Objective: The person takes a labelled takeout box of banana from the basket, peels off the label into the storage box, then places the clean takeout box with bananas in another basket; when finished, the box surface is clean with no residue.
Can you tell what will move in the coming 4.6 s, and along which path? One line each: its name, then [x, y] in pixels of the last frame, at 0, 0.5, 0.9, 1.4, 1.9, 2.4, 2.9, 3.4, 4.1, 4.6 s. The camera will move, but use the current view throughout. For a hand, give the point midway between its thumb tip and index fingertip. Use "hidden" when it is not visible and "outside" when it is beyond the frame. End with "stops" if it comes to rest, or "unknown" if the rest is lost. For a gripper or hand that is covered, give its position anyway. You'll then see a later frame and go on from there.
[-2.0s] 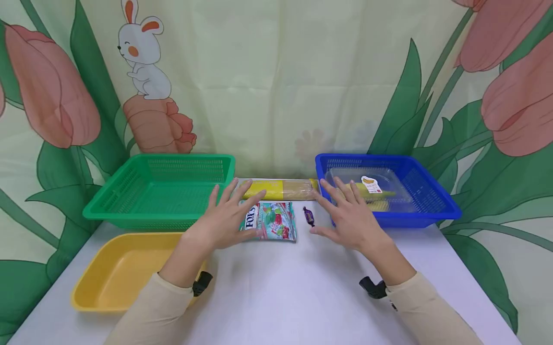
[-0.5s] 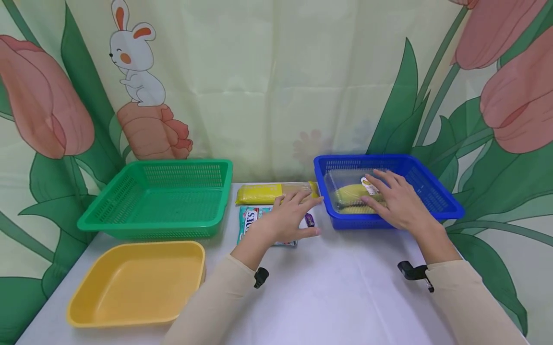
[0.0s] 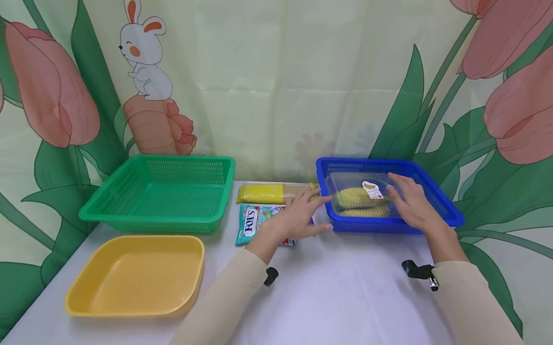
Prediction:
clear plastic takeout box of bananas: [365, 195] [365, 195] [365, 195] [365, 190] [367, 189] [371, 188] [377, 185] [390, 178] [379, 172] [355, 179]
white sticker label with banana picture: [372, 190] [372, 190] [372, 190] [373, 188] [373, 187] [373, 186] [378, 183] [390, 175] [379, 167] [356, 173]
left hand: [337, 212] [345, 207] [342, 204] [340, 207] [338, 207] [336, 203] [337, 203] [337, 204] [317, 199] [306, 204]
right hand: [393, 180] [398, 179] [399, 180] [398, 183] [400, 180] [405, 176] [414, 169] [432, 163] [426, 156] [398, 157]

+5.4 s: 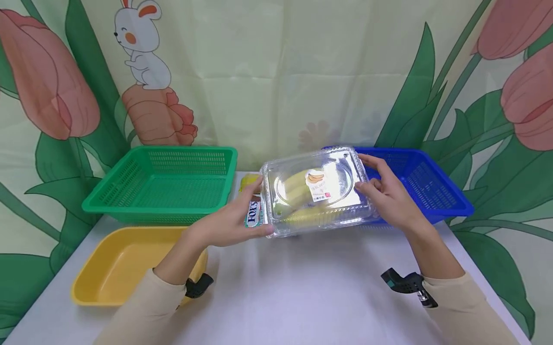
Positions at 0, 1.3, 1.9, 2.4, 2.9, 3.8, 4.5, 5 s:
clear plastic takeout box of bananas: [316, 192] [270, 253] [268, 264] [267, 260] stops
white sticker label with banana picture: [318, 184] [278, 246] [275, 257] [276, 252] [275, 254] [275, 254] [275, 254] hidden
left hand: [272, 202] [229, 242] [229, 250] [231, 242] [239, 246] [276, 258] [286, 263] [287, 265]
right hand: [363, 169] [324, 238] [323, 253] [316, 249] [314, 257] stops

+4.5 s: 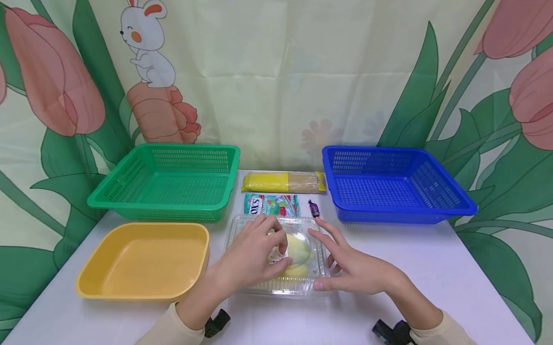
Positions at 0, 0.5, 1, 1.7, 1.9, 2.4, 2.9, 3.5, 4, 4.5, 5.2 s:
white sticker label with banana picture: [278, 251] hidden hidden [281, 251] [281, 250] [275, 248] [271, 225] [225, 206] [191, 220] [164, 231] [152, 244]
left hand: [290, 260] [290, 262] [285, 258] [287, 259] [285, 256] [281, 248] [266, 230] [221, 221] [187, 228] [159, 240] [149, 253]

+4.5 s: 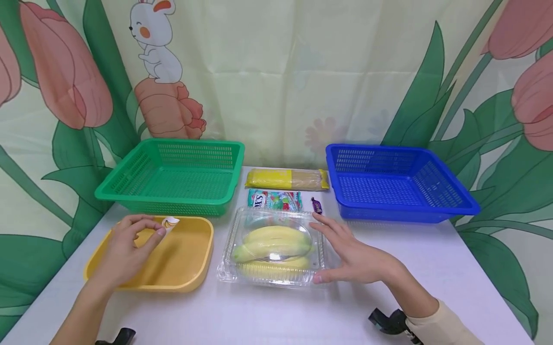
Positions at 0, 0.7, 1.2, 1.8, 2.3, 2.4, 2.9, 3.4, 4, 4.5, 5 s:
white sticker label with banana picture: [169, 224] [158, 237] [165, 246] [164, 249] [162, 252] [162, 252] [161, 254] [161, 253] [159, 249] stops
left hand: [165, 233] [155, 246] [161, 256] [166, 260] [167, 258] [167, 259] [167, 261] [166, 261] [175, 245] [209, 230] [236, 238]

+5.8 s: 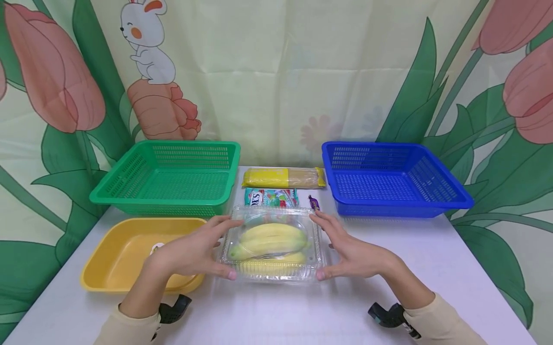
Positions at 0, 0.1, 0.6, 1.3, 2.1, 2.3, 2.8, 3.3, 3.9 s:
clear plastic takeout box of bananas: [271, 244] [271, 244] [276, 244] [274, 229] [246, 197] [235, 191] [209, 173] [187, 163] [175, 165]
left hand: [243, 248] [243, 248] [249, 248] [245, 238] [219, 207] [210, 200] [183, 179] [164, 168] [154, 166]
right hand: [316, 244] [317, 243] [317, 248] [317, 239] [292, 209] [282, 201] [254, 181] [227, 167] [211, 168]

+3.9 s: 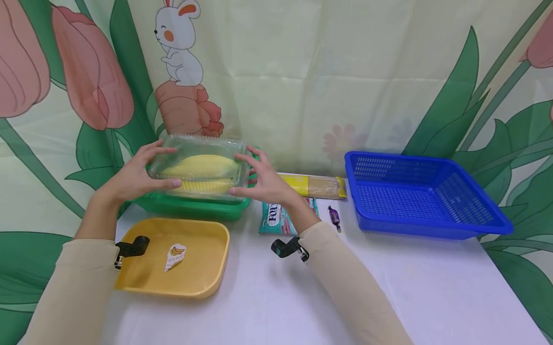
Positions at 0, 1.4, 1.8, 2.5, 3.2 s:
clear plastic takeout box of bananas: [199, 168] [202, 180] [206, 181] stops
left hand: [179, 168] [183, 180] [185, 180] [187, 185] [190, 178]
right hand: [234, 172] [230, 181] [230, 184] [229, 186] [234, 184]

